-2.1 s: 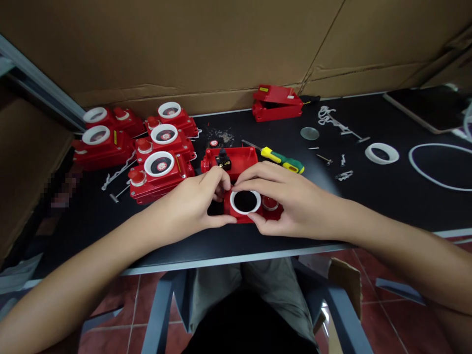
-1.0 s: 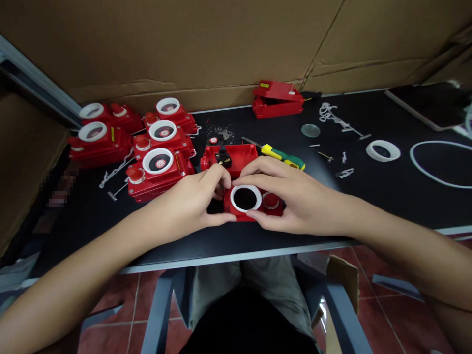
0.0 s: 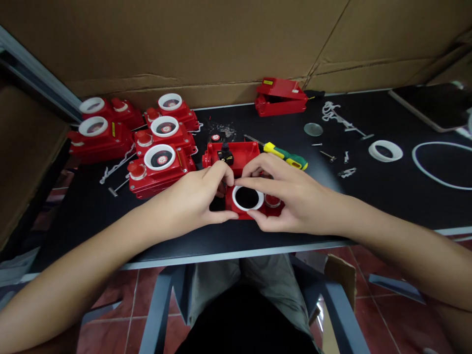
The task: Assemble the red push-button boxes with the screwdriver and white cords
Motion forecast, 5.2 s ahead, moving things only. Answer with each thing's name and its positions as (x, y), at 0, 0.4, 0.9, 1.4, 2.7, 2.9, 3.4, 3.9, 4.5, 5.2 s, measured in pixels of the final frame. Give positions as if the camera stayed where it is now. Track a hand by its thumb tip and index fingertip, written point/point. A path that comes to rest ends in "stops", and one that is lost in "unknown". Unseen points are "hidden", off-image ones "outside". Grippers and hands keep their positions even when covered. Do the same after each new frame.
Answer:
right hand: (250, 209)/(234, 194) (250, 209)/(236, 196) (244, 209)/(239, 194) (244, 212)/(242, 196) (250, 211)/(240, 199) (247, 212)/(242, 199) (247, 225)/(236, 191) (241, 226)/(250, 190) (251, 214)/(240, 201) (251, 216)/(242, 200)

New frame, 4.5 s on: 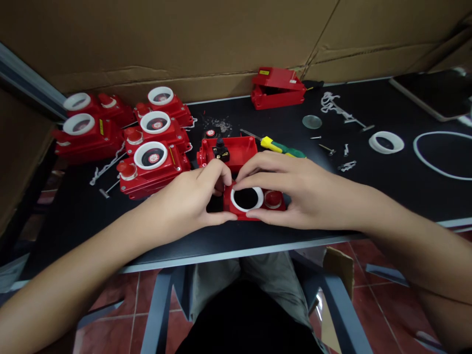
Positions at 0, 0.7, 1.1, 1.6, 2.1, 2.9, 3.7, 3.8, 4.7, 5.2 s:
right hand: (248, 213)/(236, 200) (249, 215)/(239, 199) (249, 214)/(239, 197) (246, 218)/(239, 195) (261, 210)/(239, 205) (251, 217)/(239, 200) (264, 213)/(243, 206) (255, 212)/(243, 200) (250, 224)/(237, 190) (263, 212)/(243, 205)

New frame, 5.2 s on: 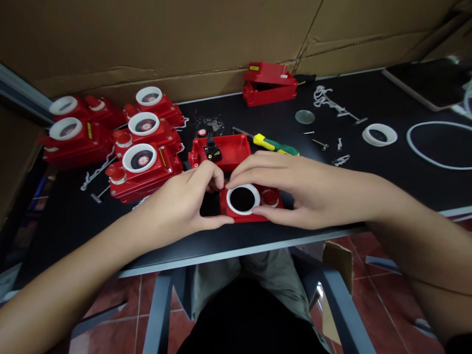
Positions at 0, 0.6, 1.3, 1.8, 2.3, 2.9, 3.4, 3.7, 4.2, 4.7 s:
red box lid: (251, 205) (253, 208) (254, 196) (255, 198) (257, 201) (257, 203) (250, 195) (252, 197) (248, 196) (249, 194)
white threaded ring: (243, 199) (244, 202) (235, 175) (239, 180) (245, 181) (246, 185) (245, 185) (249, 190) stops
left hand: (232, 218)/(219, 191) (231, 220)/(220, 191) (222, 199)/(216, 166) (229, 203)/(223, 169) (235, 205)/(225, 190) (236, 212)/(224, 196) (235, 214)/(225, 163) (240, 200)/(238, 167) (244, 222)/(241, 187) (253, 222)/(244, 177)
right hand: (255, 211)/(234, 205) (251, 224)/(232, 198) (258, 206)/(225, 172) (246, 196)/(224, 173) (250, 204)/(227, 169) (245, 213)/(227, 172) (244, 216)/(228, 181) (245, 219)/(234, 185) (252, 215)/(231, 193) (236, 218)/(248, 183)

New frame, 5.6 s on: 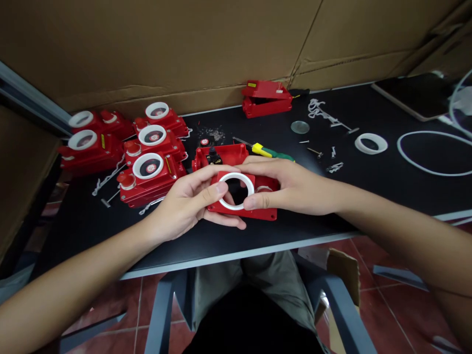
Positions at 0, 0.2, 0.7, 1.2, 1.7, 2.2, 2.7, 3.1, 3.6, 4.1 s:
red box lid: (244, 197) (244, 197) (245, 194) (243, 203) (242, 199) (242, 205) (242, 205) (242, 203) (232, 205) (229, 207)
white threaded ring: (236, 191) (237, 193) (239, 193) (242, 192) (242, 190) (239, 202) (230, 201) (231, 198) (221, 201) (219, 201)
left hand: (235, 184)/(241, 175) (235, 189)/(243, 176) (237, 196)/(233, 174) (245, 219)/(242, 185) (247, 214)/(238, 176) (243, 223)/(231, 191) (232, 216)/(238, 189) (231, 216)/(243, 185) (221, 215)/(232, 183) (218, 209)/(212, 174)
right hand: (237, 211)/(222, 186) (238, 212)/(220, 186) (240, 188)/(223, 176) (245, 216)/(226, 189) (236, 213)/(234, 182) (236, 231)/(233, 193) (250, 166)/(256, 177) (261, 133)/(268, 148) (344, 95)/(325, 104) (371, 101)/(358, 104)

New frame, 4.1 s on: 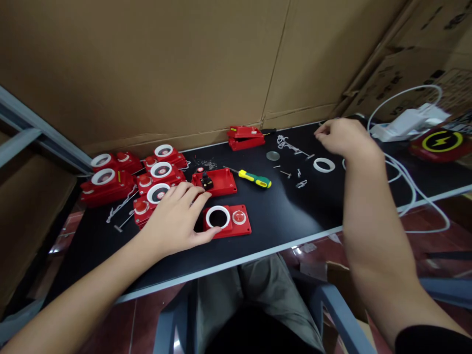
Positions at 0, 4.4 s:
black plate with round red label: (200, 170) (231, 150)
right hand: (319, 137)/(312, 138) (232, 157)/(226, 153)

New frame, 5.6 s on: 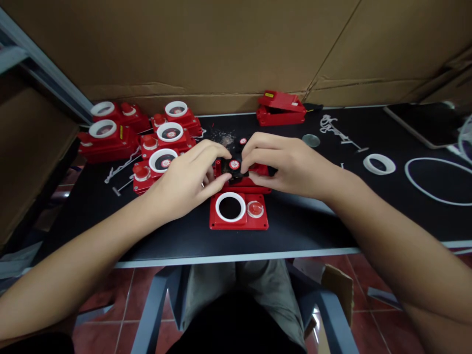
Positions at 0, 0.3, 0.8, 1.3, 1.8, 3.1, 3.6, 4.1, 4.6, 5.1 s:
clear glass disc: (310, 141) (310, 141) (310, 141) (310, 138) (308, 133) (240, 162) stops
left hand: (225, 176)/(229, 164) (227, 178)/(230, 163) (226, 180)/(229, 161) (226, 186)/(225, 155) (231, 191)/(224, 156) (230, 186)/(229, 158) (227, 178)/(228, 155) (225, 178)/(228, 155) (220, 179)/(218, 168) (224, 228)/(230, 202)
right hand: (251, 171)/(242, 177) (264, 152)/(254, 161) (318, 112)/(317, 116) (302, 147)/(307, 142) (303, 142)/(304, 137) (245, 175)/(238, 168) (242, 171)/(237, 165) (243, 173)/(238, 164) (265, 179)/(274, 183) (265, 220)/(279, 219)

